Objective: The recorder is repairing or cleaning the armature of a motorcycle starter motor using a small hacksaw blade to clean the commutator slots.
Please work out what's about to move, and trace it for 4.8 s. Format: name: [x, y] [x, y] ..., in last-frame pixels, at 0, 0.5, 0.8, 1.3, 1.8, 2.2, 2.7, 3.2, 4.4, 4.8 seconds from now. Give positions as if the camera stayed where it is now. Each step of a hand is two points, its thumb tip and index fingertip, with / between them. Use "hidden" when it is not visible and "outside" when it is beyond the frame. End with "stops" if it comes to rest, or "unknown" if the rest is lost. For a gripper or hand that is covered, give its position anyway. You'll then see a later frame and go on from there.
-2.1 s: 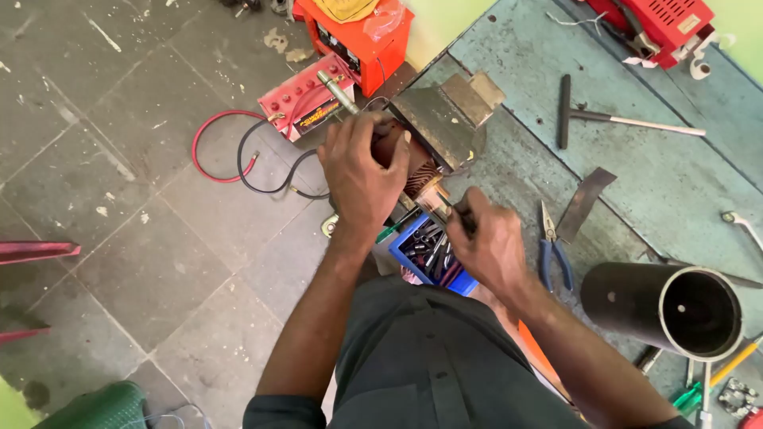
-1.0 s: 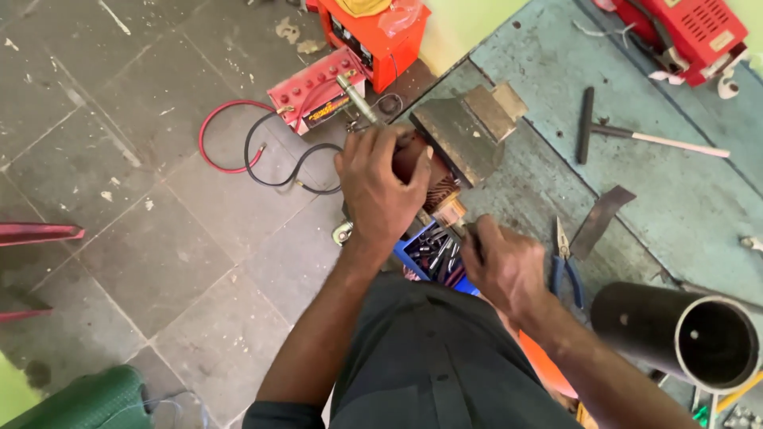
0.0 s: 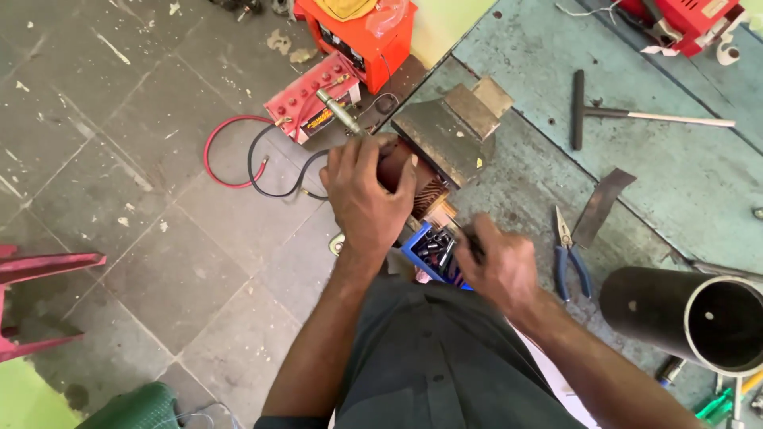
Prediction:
small hacksaw blade: [463, 232] [465, 236] [461, 226] [513, 250] [509, 268] [516, 267] [522, 260] [526, 257] [537, 250] [533, 261]
reddish-brown starter motor armature: [412, 170] [412, 169] [414, 167] [413, 167] [405, 163] [410, 170] [421, 208] stops
left hand: [411, 161]/[392, 141] [411, 157]/[393, 139] [413, 155]/[395, 137] [409, 151]/[389, 135] [406, 157]/[385, 136] [404, 161]/[384, 145] [388, 247]/[375, 241] outside [222, 256]/[198, 245] [222, 262]/[195, 249]
right hand: [458, 234]/[472, 233] [459, 240]/[475, 239] [455, 229]/[472, 229] [505, 249]/[516, 250] [504, 269]/[515, 271] [510, 266]/[519, 267] [515, 261]/[527, 264] [521, 258]/[532, 261] [536, 263]/[551, 265] [529, 265]/[539, 266]

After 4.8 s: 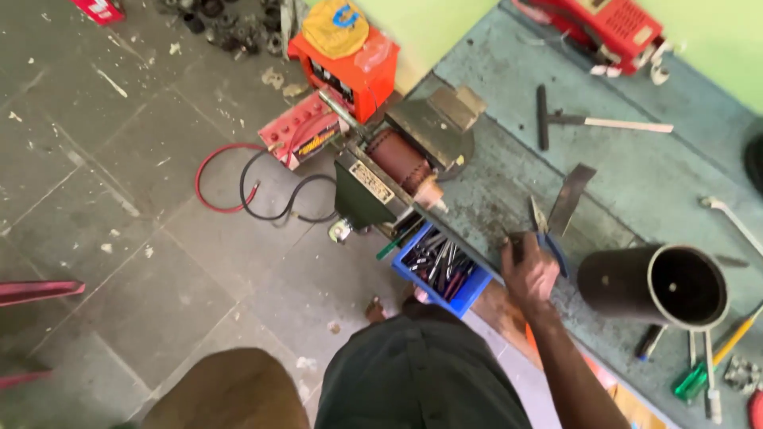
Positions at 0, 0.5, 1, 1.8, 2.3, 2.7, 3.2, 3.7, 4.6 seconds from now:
small hacksaw blade: [511, 238] [516, 241] [505, 258] [449, 223] [452, 225] [459, 234] [460, 232] [452, 227] [458, 241]
left hand: [210, 234]/[183, 219] [329, 240]/[245, 174] [417, 236]/[370, 204] [436, 221]/[388, 167] [404, 210]/[383, 174] [403, 212]/[382, 176] [401, 212]/[383, 177] [396, 213]/[380, 179] [396, 214]/[381, 181]
right hand: [508, 242]/[517, 243] [510, 241]/[518, 242] [497, 259]/[507, 261] [450, 225]/[463, 225] [454, 231]/[467, 232] [455, 234]/[469, 233] [457, 236]/[469, 233] [450, 234]/[461, 228] [457, 241]/[470, 240]

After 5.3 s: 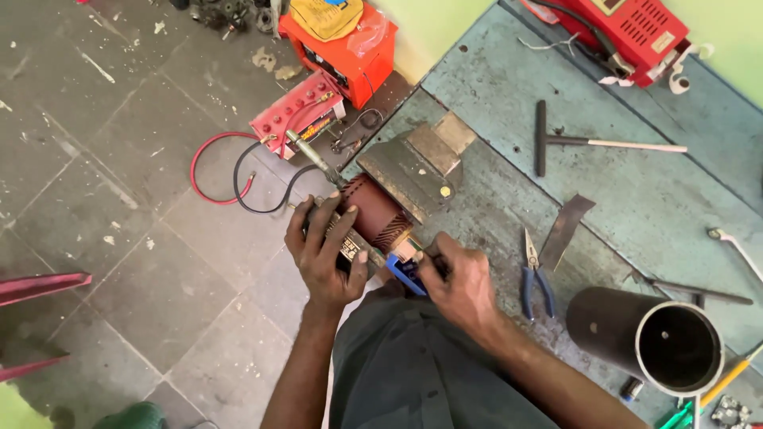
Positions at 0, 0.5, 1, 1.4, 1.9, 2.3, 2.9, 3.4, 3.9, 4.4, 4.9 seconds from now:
small hacksaw blade: [424, 253] [419, 256] [423, 263] [434, 260] [431, 254] [436, 265] [428, 263] [432, 267] [425, 264] stops
right hand: [427, 260]/[436, 259] [423, 266]/[437, 264] [427, 275]/[431, 266] [429, 266]/[444, 268] [433, 264]/[444, 267] [434, 267]/[448, 271] [433, 270]/[445, 273] [436, 274]/[448, 275] [427, 273]/[438, 271] [423, 269]/[434, 265] [424, 268]/[439, 268]

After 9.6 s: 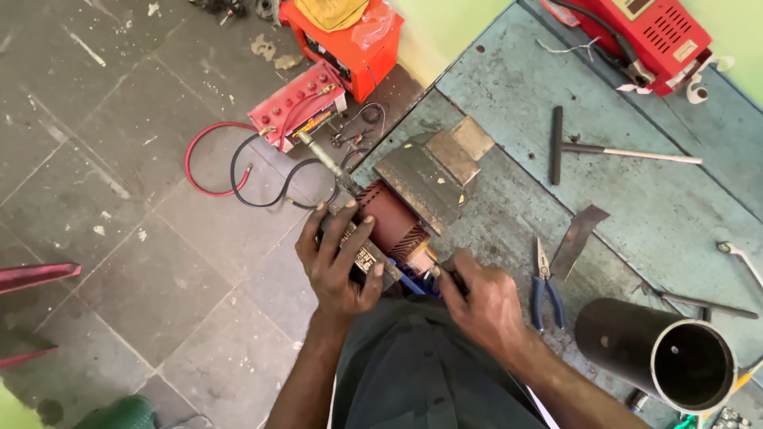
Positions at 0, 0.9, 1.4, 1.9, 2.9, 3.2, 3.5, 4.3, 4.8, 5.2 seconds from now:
right hand: [443, 273]/[455, 272] [442, 276]/[445, 275] [435, 277]/[444, 286] [445, 271]/[446, 281] [447, 283]/[450, 281] [444, 276]/[447, 270] [444, 275]/[450, 271] [447, 275]/[451, 272] [452, 279]/[447, 276] [446, 270]/[447, 265]

